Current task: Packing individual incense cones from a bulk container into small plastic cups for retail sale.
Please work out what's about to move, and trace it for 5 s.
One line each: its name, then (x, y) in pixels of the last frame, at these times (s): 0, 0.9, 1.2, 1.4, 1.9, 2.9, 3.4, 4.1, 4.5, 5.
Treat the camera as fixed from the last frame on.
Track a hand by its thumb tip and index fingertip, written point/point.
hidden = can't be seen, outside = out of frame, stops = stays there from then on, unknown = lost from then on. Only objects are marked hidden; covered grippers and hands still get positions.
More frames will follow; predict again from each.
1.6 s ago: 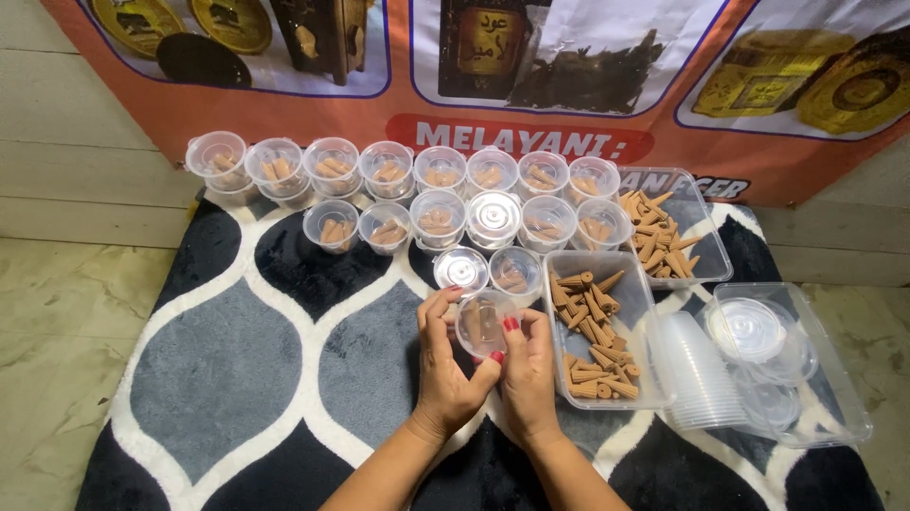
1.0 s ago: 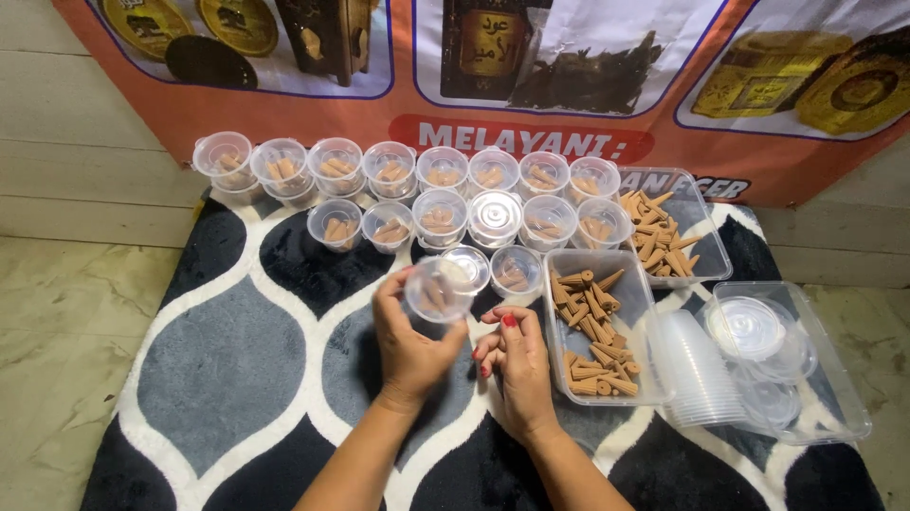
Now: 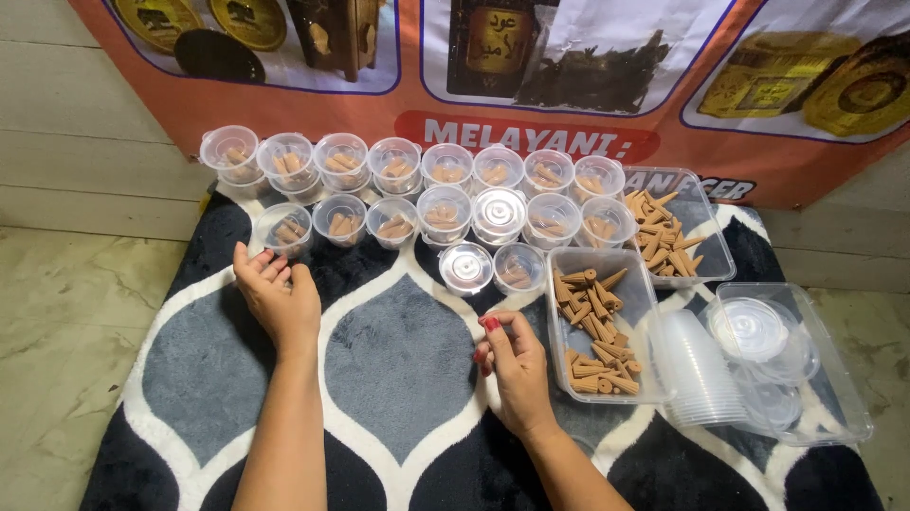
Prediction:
lidded plastic cup of incense cones: (465, 268) (465, 268) (463, 269) (460, 271) (294, 219) (232, 217) stops
lidded plastic cup of incense cones: (518, 270) (518, 270) (518, 270) (518, 270) (518, 270) (518, 270) (518, 270) (518, 270) (515, 278) (493, 262)
left hand: (292, 271)/(240, 246) (439, 289)/(419, 262) (451, 299)/(452, 284) (446, 296)/(445, 281) (298, 250)/(289, 247) (226, 269)/(182, 248) (212, 267)/(182, 248) (508, 314)/(516, 284) (503, 313)/(510, 285) (480, 293)/(469, 281)
right hand: (489, 325)/(480, 328) (440, 370)/(449, 377) (440, 370)/(448, 377) (440, 370)/(449, 376) (441, 369)/(450, 378) (440, 368)/(449, 377) (438, 367)/(448, 378) (442, 377)/(452, 388) (441, 372)/(450, 386) (444, 369)/(456, 384)

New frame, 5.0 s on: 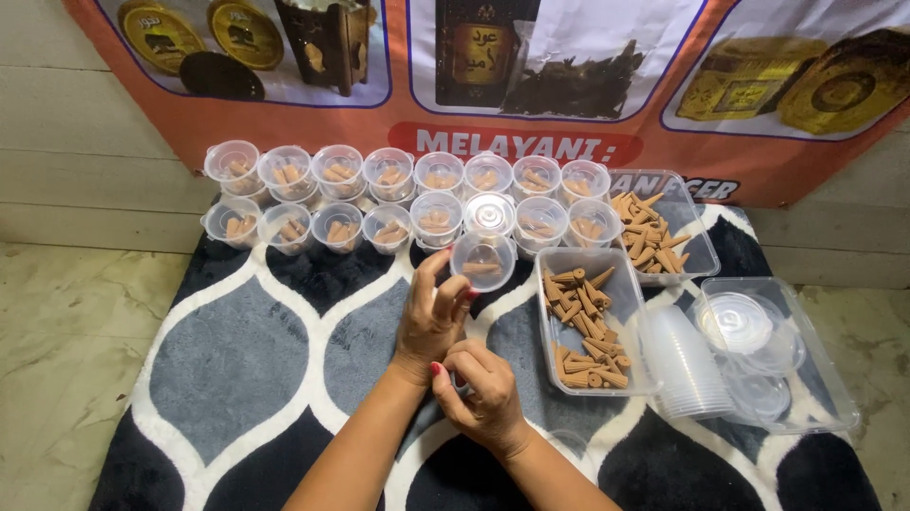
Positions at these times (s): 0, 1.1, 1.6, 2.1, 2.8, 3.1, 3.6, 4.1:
lidded plastic cup of incense cones: (482, 261) (385, 217) stops
clear plastic cup: hidden hidden hidden hidden (693, 400) (708, 438) (552, 385) (512, 328)
left hand: (472, 291)/(461, 280) (372, 267)/(339, 222) (418, 300)/(405, 263) (458, 333)/(448, 299) (453, 324)/(448, 292) (452, 321)/(448, 293) (571, 433)/(530, 336) (534, 358)/(496, 300)
right hand: (438, 365)/(449, 379) (438, 363)/(452, 380) (432, 391)/(446, 397) (466, 416)/(485, 430) (724, 410)/(715, 410) (726, 422)/(717, 408) (581, 370)/(576, 361) (611, 359)/(608, 359)

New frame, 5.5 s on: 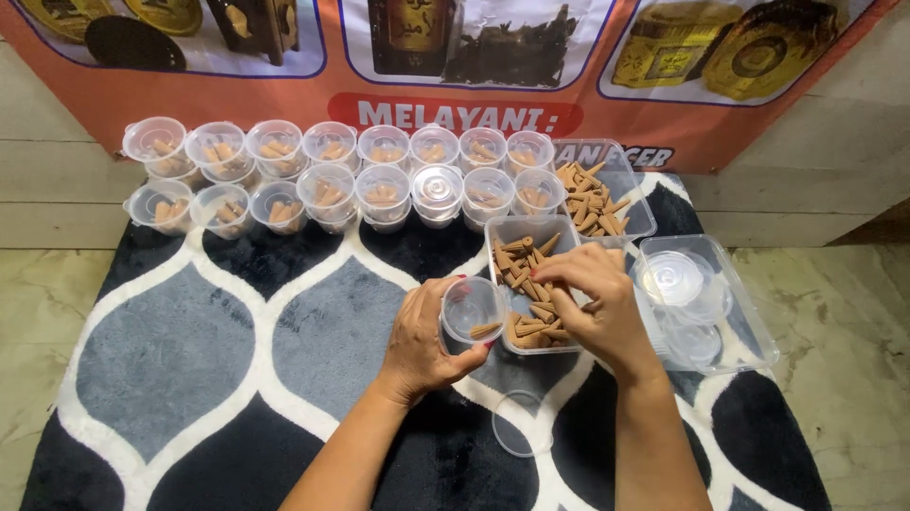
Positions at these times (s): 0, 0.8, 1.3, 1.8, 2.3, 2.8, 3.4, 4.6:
brown incense cone: (485, 329) (478, 332) (472, 324) (466, 321) (463, 321) (474, 329) stops
right hand: (552, 283)/(533, 287) (499, 350)/(491, 348) (488, 340)/(489, 343) (577, 301)/(560, 292) (546, 323)/(548, 325) (492, 316)/(486, 322) (537, 286)/(524, 288) (535, 299)/(545, 330)

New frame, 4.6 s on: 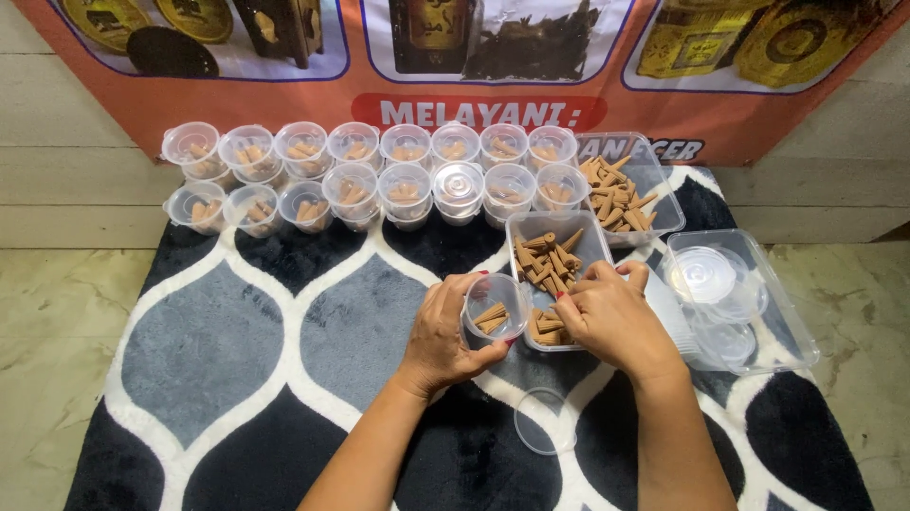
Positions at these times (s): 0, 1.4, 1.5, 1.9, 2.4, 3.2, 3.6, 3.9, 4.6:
right hand: (558, 295)/(569, 326) (555, 304)/(570, 343) (553, 301)/(568, 341) (552, 290)/(565, 332) (529, 295)/(554, 333) (538, 307)/(559, 341) (546, 302)/(560, 328) (549, 299)/(551, 326) (579, 276)/(542, 299)

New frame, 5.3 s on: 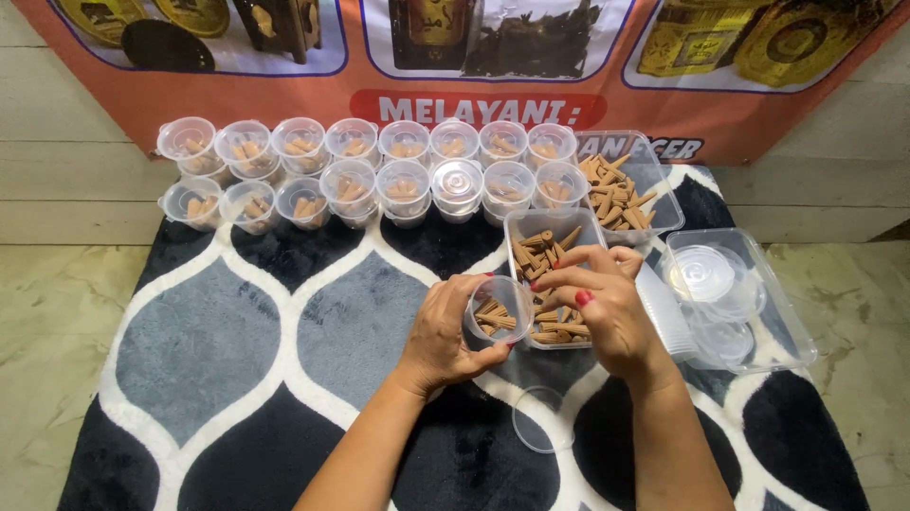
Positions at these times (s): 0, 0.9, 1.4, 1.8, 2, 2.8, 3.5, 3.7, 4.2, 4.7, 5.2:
clear plastic cup: (498, 312) (473, 300) (488, 304) (489, 304) (491, 305) (491, 303) (481, 295) (476, 290) (478, 293) (475, 291) (424, 278)
clear round plastic lid: (543, 420) (543, 420) (543, 420) (543, 420) (543, 420) (543, 420) (545, 419) (531, 392) (478, 290) (474, 289) (423, 273)
left hand: (512, 344)/(492, 281) (497, 316)/(457, 275) (508, 322)/(472, 279) (507, 324)/(475, 279) (509, 325)/(476, 277) (505, 328)/(479, 280) (498, 320)/(466, 268) (493, 313)/(459, 265) (492, 320)/(459, 268) (488, 330)/(466, 262) (418, 267)/(422, 248)
right hand: (582, 296)/(548, 322) (536, 292)/(546, 336) (528, 299)/(548, 338) (539, 293)/(551, 335) (585, 292)/(547, 301) (506, 337)/(512, 344) (543, 458)/(546, 414) (524, 433)/(523, 381) (482, 327)/(477, 295) (477, 319)/(475, 293) (421, 337)/(469, 287)

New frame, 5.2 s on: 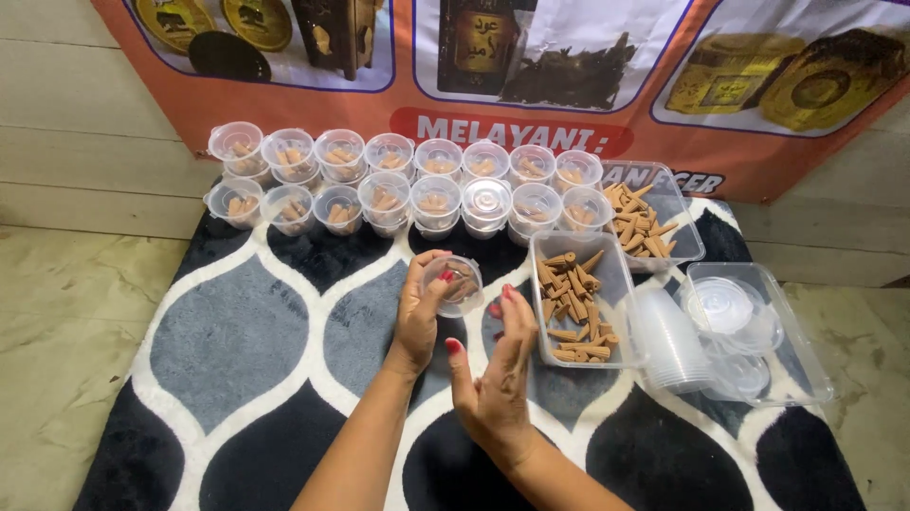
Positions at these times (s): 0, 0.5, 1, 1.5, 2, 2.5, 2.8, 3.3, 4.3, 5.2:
clear plastic cup: (452, 287) (479, 303) (479, 304) (480, 298) (476, 297) (481, 297) (478, 297) (482, 294) (484, 290) (474, 299)
clear round plastic lid: (452, 282) (479, 300) (479, 302) (480, 296) (476, 295) (482, 295) (478, 294) (482, 291) (482, 292) (474, 297)
left hand: (448, 276)/(452, 258) (482, 292)/(478, 270) (482, 292)/(480, 273) (479, 288)/(463, 250) (463, 288)/(469, 273) (470, 294)/(465, 272) (472, 294)/(469, 274) (465, 294)/(463, 277) (472, 304)/(462, 278) (459, 288)/(461, 278)
right hand: (449, 343)/(499, 298) (489, 301)/(491, 281) (491, 298)/(494, 280) (491, 296)/(496, 283) (492, 302)/(496, 295) (492, 298)/(499, 293) (488, 298)/(499, 292) (490, 298)/(504, 292) (495, 295)/(502, 294) (493, 297)/(498, 300)

